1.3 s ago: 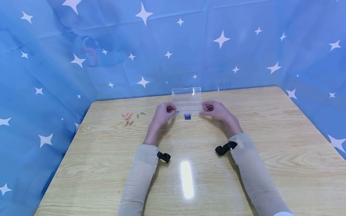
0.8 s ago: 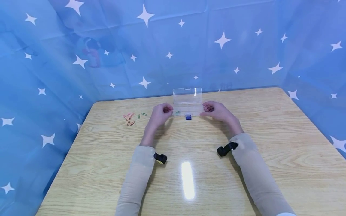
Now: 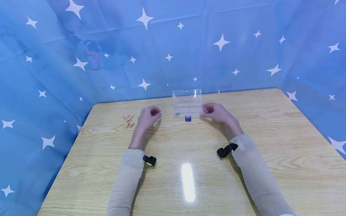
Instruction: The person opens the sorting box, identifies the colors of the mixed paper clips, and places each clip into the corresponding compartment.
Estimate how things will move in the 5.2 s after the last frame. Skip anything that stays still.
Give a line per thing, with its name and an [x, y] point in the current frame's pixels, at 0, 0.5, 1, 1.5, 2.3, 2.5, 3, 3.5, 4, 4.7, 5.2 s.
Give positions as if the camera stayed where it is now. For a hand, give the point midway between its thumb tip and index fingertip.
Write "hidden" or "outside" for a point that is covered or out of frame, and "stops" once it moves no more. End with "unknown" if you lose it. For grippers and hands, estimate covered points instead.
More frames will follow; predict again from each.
green paper clip: [144, 116] [144, 116] [144, 116] [144, 116] [146, 117] [146, 117] [144, 118] [145, 117] [151, 114] [161, 112] [168, 110]
left hand: [164, 113] [155, 112] [149, 113] [148, 114] [149, 117] [148, 117] [147, 119] [148, 117] [154, 115] [163, 114] [170, 112]

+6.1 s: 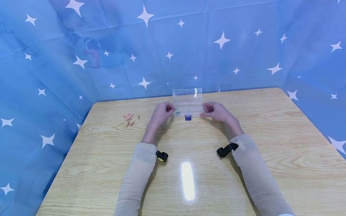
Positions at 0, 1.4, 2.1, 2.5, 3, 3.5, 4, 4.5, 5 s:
left hand: [178, 110] [170, 111] [158, 111] [152, 111] [143, 110] [143, 114] [142, 116] stops

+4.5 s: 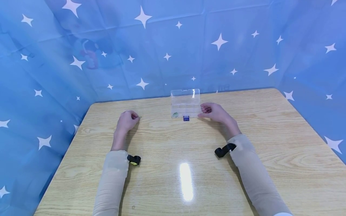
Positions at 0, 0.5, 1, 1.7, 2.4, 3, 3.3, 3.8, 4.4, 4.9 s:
green paper clip: [140, 117] [140, 117] [148, 114] [161, 110] [173, 109] hidden hidden hidden hidden hidden
left hand: [142, 118] [142, 118] [150, 115] [163, 111] [174, 110] [178, 111] [175, 112] [168, 112] [157, 114] [148, 116]

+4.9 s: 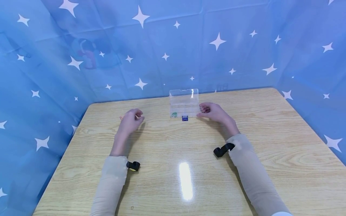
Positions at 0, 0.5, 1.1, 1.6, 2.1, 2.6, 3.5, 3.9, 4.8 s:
red paper clip: hidden hidden hidden [130, 124] [132, 122] [140, 119] [159, 111] [168, 111] [182, 108]
left hand: [147, 116] [139, 117] [133, 122] [132, 126] [133, 124] [142, 120] [162, 113] [171, 112] [185, 110]

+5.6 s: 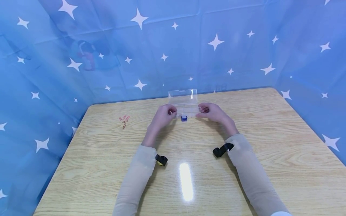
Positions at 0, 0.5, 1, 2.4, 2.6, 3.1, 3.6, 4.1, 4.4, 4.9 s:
red paper clip: [124, 126] [124, 126] [124, 126] hidden hidden [124, 125] [126, 124] [134, 119] [140, 117] [151, 114]
left hand: [181, 113] [172, 115] [162, 116] [130, 120] [128, 121] [127, 125] [129, 126] [136, 122] [143, 119] [154, 116]

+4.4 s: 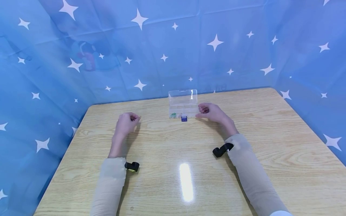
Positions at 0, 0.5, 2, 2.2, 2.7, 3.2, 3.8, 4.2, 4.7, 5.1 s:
red paper clip: [141, 117] [152, 114] [179, 109] [180, 109] [179, 111] stops
left hand: [143, 119] [154, 116] [182, 110] [183, 110] [183, 111] [176, 112] [164, 114] [155, 115] [145, 116] [136, 117]

